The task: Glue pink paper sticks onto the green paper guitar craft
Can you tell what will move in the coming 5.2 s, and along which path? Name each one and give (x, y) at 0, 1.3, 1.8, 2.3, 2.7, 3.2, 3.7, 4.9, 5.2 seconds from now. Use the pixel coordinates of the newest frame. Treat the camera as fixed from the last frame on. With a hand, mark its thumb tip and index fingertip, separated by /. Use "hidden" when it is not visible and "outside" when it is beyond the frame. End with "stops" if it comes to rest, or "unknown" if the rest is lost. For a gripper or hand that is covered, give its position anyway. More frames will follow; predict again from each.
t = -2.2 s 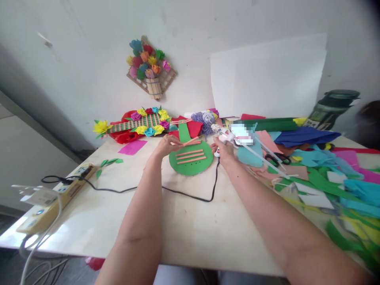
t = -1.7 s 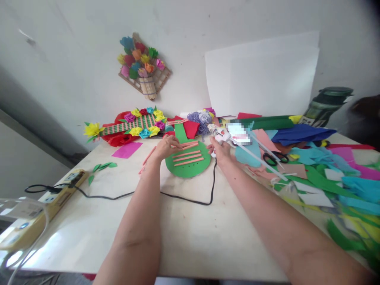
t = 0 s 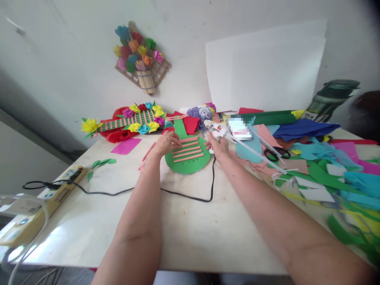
white hot glue gun: (216, 131) (214, 130) (209, 131) (206, 131) (206, 132) (206, 132) stops
left hand: (181, 146)/(181, 146) (178, 143)/(178, 140) (169, 144)/(169, 135) (169, 148)/(172, 139) (169, 149)/(172, 142) (168, 148)/(172, 140) (183, 142)/(174, 135) (186, 142)/(175, 135) (189, 143)/(176, 134)
right hand: (207, 133)/(207, 139) (207, 133)/(205, 140) (204, 135)/(202, 137) (202, 137)/(200, 138) (201, 137)/(200, 140) (202, 137)/(200, 141) (199, 139)/(199, 142) stops

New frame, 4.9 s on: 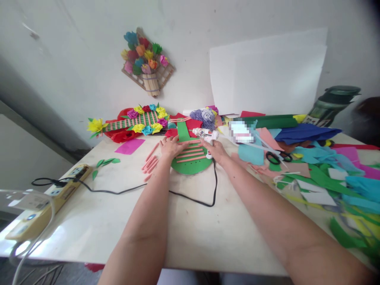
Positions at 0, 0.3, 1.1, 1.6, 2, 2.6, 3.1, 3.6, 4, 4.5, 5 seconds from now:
left hand: (189, 143)/(178, 137) (191, 144)/(179, 135) (176, 143)/(168, 135) (171, 148)/(169, 138) (172, 150)/(171, 140) (173, 150)/(170, 139) (173, 151)/(170, 139) (174, 145)/(170, 137) (186, 146)/(177, 138) (186, 147)/(177, 139) (167, 136)/(168, 138)

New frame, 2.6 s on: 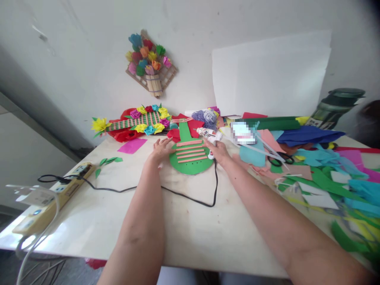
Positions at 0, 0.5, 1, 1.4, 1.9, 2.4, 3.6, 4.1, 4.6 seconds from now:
pink paper stick: (154, 152) (154, 152) (154, 152) (154, 152) (154, 152) (150, 156) (188, 145) (188, 144) (187, 142)
left hand: (174, 150)/(172, 139) (174, 151)/(172, 140) (176, 145)/(172, 137) (187, 146)/(178, 138) (188, 147)/(179, 140) (169, 136)/(170, 138) (175, 143)/(173, 143) (183, 148)/(182, 147) (181, 145)/(180, 144)

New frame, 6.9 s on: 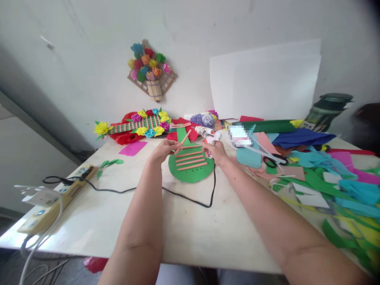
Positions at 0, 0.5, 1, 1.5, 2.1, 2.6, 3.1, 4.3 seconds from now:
white hot glue gun: (209, 135) (205, 138) (202, 134) (202, 137) stops
pink paper stick: (183, 142) (178, 142) (176, 141) (175, 143) stops
left hand: (182, 145)/(181, 149) (178, 145)/(177, 149) (175, 145)/(177, 148) (174, 146)/(176, 147) stops
right hand: (202, 143)/(202, 143) (198, 144)/(200, 147) (194, 140)/(196, 143) (194, 144)/(196, 148) (195, 145)/(197, 147) (195, 144)/(195, 146) (196, 142)/(198, 149) (196, 142)/(199, 150)

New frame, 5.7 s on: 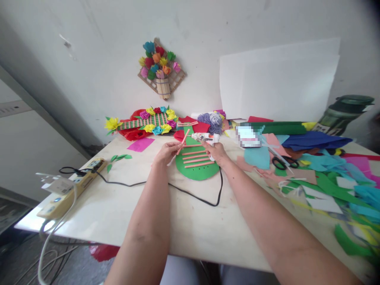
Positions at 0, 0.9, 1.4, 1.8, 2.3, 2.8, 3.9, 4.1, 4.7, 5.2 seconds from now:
white hot glue gun: (207, 139) (206, 139) (204, 140) (206, 138) (202, 140) (204, 139) (202, 140) stops

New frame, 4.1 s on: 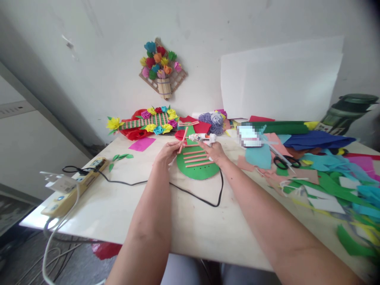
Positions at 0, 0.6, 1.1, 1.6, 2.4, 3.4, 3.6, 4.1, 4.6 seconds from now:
white hot glue gun: (202, 139) (200, 141) (201, 140) (201, 140) (200, 142) (198, 143) stops
right hand: (198, 142)/(201, 148) (197, 145)/(199, 149) (197, 144)/(200, 147) (197, 145)/(198, 144) (195, 146)/(197, 145) (194, 148)/(196, 147) stops

